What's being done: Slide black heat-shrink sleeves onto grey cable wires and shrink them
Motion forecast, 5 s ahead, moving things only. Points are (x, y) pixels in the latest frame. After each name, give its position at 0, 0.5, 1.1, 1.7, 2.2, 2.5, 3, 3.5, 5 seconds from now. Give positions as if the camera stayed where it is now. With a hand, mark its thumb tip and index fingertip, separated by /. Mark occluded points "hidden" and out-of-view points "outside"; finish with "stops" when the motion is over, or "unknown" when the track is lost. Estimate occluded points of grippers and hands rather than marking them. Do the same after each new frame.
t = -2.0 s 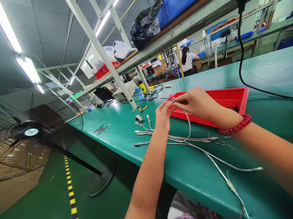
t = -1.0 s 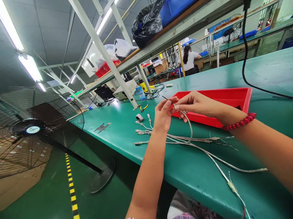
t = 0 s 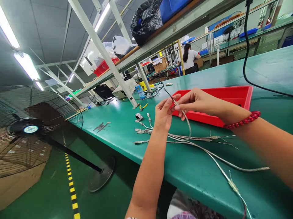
grey cable with clear plug: (190, 128) (190, 128) (191, 127) (189, 114) (186, 97) (200, 88) (235, 87) (246, 85) (222, 125)
left hand: (171, 96)/(176, 99) (173, 98)/(174, 100) (175, 97)/(178, 98) (169, 99)/(169, 100) (163, 100)/(167, 99) (162, 100)/(166, 99) (165, 100)/(170, 99) (167, 100)/(173, 99) (176, 102)/(175, 102)
right hand: (175, 110)/(177, 117) (174, 109)/(179, 118) (174, 107)/(179, 113) (179, 84)/(177, 92) (219, 35)/(205, 57) outside unknown

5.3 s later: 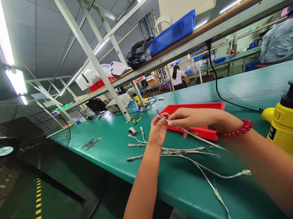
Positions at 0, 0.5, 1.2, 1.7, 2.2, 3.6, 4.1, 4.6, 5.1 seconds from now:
grey cable with clear plug: (201, 139) (217, 131) (198, 140) (198, 141) (199, 139) (210, 114) (215, 113) (217, 113) (209, 110)
left hand: (165, 118)/(163, 120) (163, 115)/(163, 109) (162, 120)/(164, 121) (163, 120)/(165, 120) (161, 118)/(163, 114) (159, 111)/(156, 104) (158, 109)/(160, 104) stops
right hand: (168, 126)/(179, 130) (179, 98)/(189, 107) (166, 128)/(164, 133) (167, 128)/(174, 132) (168, 124)/(174, 129) (261, 42)/(245, 53) (279, 29)/(254, 47) (281, 29)/(267, 41) outside/(279, 31)

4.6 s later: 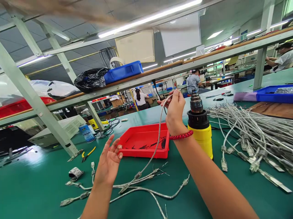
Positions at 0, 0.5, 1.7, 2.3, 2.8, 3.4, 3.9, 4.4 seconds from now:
grey cable with clear plug: (158, 139) (152, 138) (156, 135) (153, 135) (154, 134) (157, 135) (161, 139) (153, 140)
left hand: (109, 143)/(113, 135) (109, 142)/(112, 136) (118, 148)/(124, 147) (118, 148)/(125, 148) (118, 149)/(126, 148) (155, 104)/(155, 106) (153, 110)/(154, 110) (154, 107)/(154, 101)
right hand: (175, 89)/(172, 93) (180, 85)/(174, 90) (185, 82)/(178, 89) (177, 85)/(169, 91) (169, 86)/(164, 94) (166, 87)/(160, 101) (154, 92)/(146, 96) (160, 92)/(154, 98)

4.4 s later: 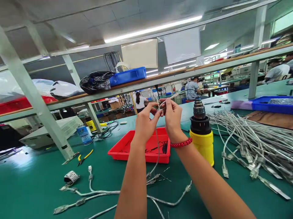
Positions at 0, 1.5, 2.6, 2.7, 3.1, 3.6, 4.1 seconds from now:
grey cable with clear plug: (158, 143) (155, 141) (157, 140) (156, 139) (155, 139) (156, 140) (152, 140)
left hand: (160, 111)/(160, 106) (161, 108)/(163, 104) (162, 112)/(163, 109) (162, 112)/(162, 110) (161, 112)/(162, 111) (163, 116)/(163, 115) (156, 119)/(154, 119)
right hand: (166, 97)/(160, 102) (182, 93)/(176, 94) (183, 95)/(177, 96) (182, 95)/(177, 96) (181, 98)/(176, 99) (182, 98)/(177, 100) (173, 101)/(167, 105)

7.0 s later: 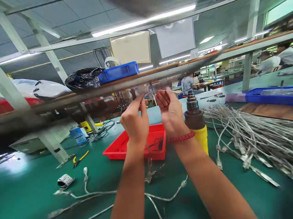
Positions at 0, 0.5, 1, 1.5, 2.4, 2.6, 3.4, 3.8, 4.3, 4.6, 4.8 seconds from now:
grey cable with clear plug: (146, 143) (146, 143) (147, 140) (145, 140) (142, 141) (142, 142) (142, 137) (139, 135) (138, 145) (139, 143) (137, 147)
left hand: (143, 101)/(145, 95) (143, 100)/(147, 93) (144, 99)/(148, 90) (148, 101)/(152, 95) (145, 103)/(150, 96) (146, 103)/(151, 96) (150, 110)/(151, 111) (153, 118)/(154, 117) (153, 119)/(154, 121) (153, 121)/(154, 123) (152, 122)/(153, 123)
right hand: (167, 88)/(164, 90) (167, 87)/(163, 87) (169, 85)/(166, 82) (172, 86)/(168, 84) (170, 86)/(166, 87) (172, 85)/(167, 87) (169, 90)/(162, 93) (168, 95)/(163, 100) (168, 98)/(161, 105) (167, 100)/(160, 107) (166, 100)/(160, 107)

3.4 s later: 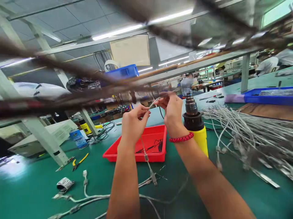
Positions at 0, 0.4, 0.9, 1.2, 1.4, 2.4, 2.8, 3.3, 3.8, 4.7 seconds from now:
grey cable with clear plug: (141, 139) (139, 137) (138, 147) (139, 145) (137, 149) (138, 148) (143, 139) (142, 141) (142, 136) (143, 142)
left hand: (150, 112)/(150, 113) (153, 119)/(154, 119) (152, 121)/(153, 123) (152, 123)/(153, 125) (151, 124)/(152, 124) (148, 119)/(151, 119) (144, 109)/(146, 108) (140, 103)/(141, 99) (139, 104)/(141, 102) (145, 104)/(145, 98)
right hand: (167, 92)/(161, 95) (167, 97)/(162, 102) (166, 100)/(161, 107) (166, 102)/(159, 109) (165, 102)/(159, 109) (164, 98)/(157, 104) (165, 91)/(158, 98) (163, 90)/(158, 90) (164, 89)/(157, 91) (167, 91)/(162, 89)

